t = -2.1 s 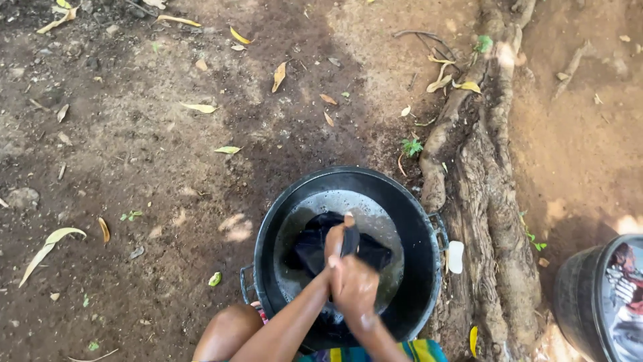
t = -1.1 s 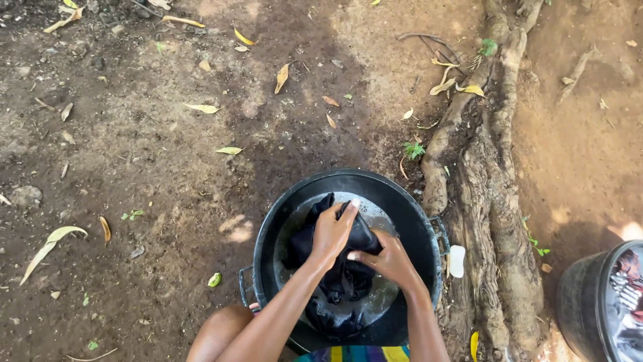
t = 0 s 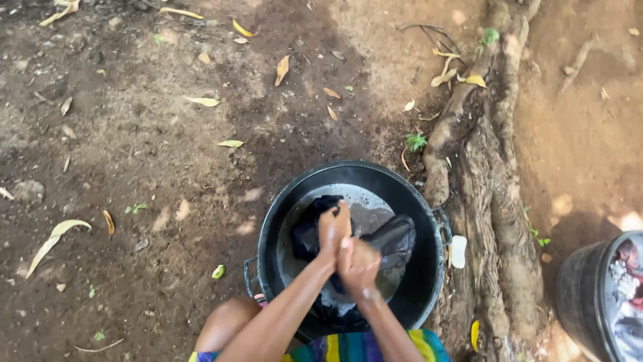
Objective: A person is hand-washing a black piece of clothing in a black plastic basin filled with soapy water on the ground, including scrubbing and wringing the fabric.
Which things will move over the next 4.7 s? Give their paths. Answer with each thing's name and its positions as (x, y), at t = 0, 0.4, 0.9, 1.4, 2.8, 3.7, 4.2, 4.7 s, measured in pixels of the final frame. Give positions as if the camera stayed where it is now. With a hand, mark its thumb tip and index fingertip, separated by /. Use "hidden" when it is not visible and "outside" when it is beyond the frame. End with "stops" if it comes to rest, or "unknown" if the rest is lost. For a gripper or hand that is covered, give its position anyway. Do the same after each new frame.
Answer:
black piece of clothing: (347, 241) (341, 252) (343, 256) (365, 245) (330, 230) (344, 233) (335, 235) (340, 230)
left hand: (345, 203)/(350, 219) (358, 204)/(358, 228) (336, 191)/(341, 217) (366, 250)/(351, 231) (384, 223)/(372, 216) (379, 241)/(387, 247) (368, 223)/(381, 246) (370, 232)/(375, 251)
right hand: (350, 231)/(346, 256) (365, 228)/(368, 205) (372, 269)/(373, 268) (434, 214)/(422, 220) (358, 292)/(357, 276) (360, 261)/(370, 239) (350, 257)/(352, 261) (340, 269)/(339, 277)

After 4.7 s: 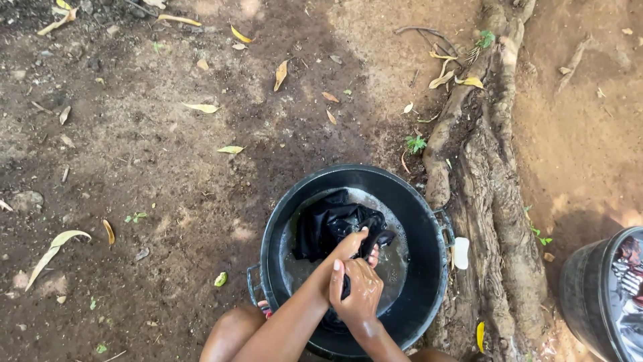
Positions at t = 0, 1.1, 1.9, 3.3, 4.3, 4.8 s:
black piece of clothing: (337, 226) (336, 233) (344, 233) (339, 244) (349, 243) (345, 247)
left hand: (366, 228)/(372, 246) (383, 230)/(384, 224) (369, 213)/(365, 209) (377, 248)/(367, 254) (355, 212)/(358, 221) (356, 218)/(355, 233)
right hand: (337, 264)/(338, 271) (413, 214)/(410, 218) (393, 224)/(393, 209) (384, 224)/(395, 216) (391, 226)/(382, 226) (379, 226)/(384, 222)

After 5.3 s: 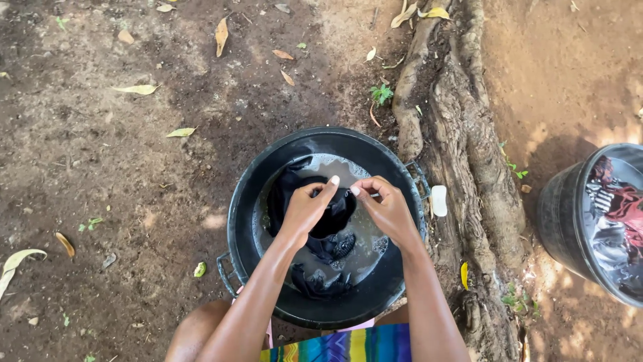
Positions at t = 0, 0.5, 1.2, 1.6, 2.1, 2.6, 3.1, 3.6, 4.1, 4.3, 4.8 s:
black piece of clothing: (321, 213) (322, 214) (319, 212) (343, 211) (310, 210) (308, 215) (301, 220) (301, 206) (302, 210) (294, 207) (293, 198)
left hand: (334, 185)/(333, 200) (345, 195)/(341, 206) (357, 202)/(349, 213) (341, 178)/(329, 179) (242, 243)/(229, 216) (232, 247)/(232, 239) (230, 243)/(235, 244) (225, 242)/(229, 241) (277, 260)/(277, 252) (314, 286)/(312, 279) (305, 259)/(310, 254)
right hand: (352, 191)/(353, 191) (358, 191)/(356, 191) (410, 174)/(434, 164) (385, 192)/(378, 182) (376, 262)/(369, 255) (370, 286)/(368, 278) (358, 282)/(357, 276) (362, 268)/(360, 263) (363, 238)/(363, 225) (338, 236)/(348, 222) (339, 223)/(343, 221)

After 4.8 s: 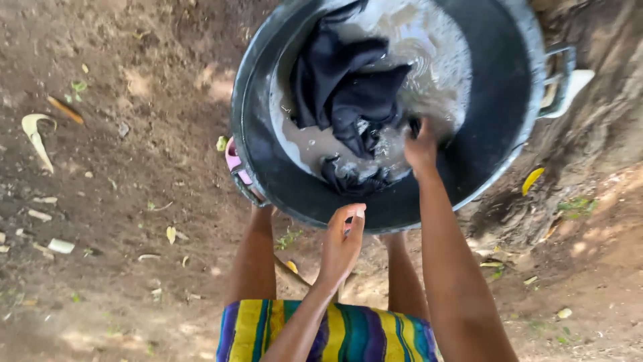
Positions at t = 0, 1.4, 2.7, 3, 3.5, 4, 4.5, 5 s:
black piece of clothing: (347, 93) (350, 135) (353, 194) (357, 175) (354, 159) (366, 212) (354, 173) (374, 168)
left hand: (360, 216)/(366, 206) (396, 235)/(386, 225) (346, 185)/(339, 189) (367, 200)/(368, 200) (382, 211)/(386, 209) (342, 187)/(360, 189) (353, 191)/(361, 196) (358, 186)/(344, 181)
right hand: (406, 133)/(412, 128) (379, 191)/(390, 150) (337, 251)/(345, 233) (356, 253)/(366, 263) (372, 213)/(404, 185) (348, 292)/(329, 254) (394, 198)/(404, 187) (365, 225)/(365, 188)

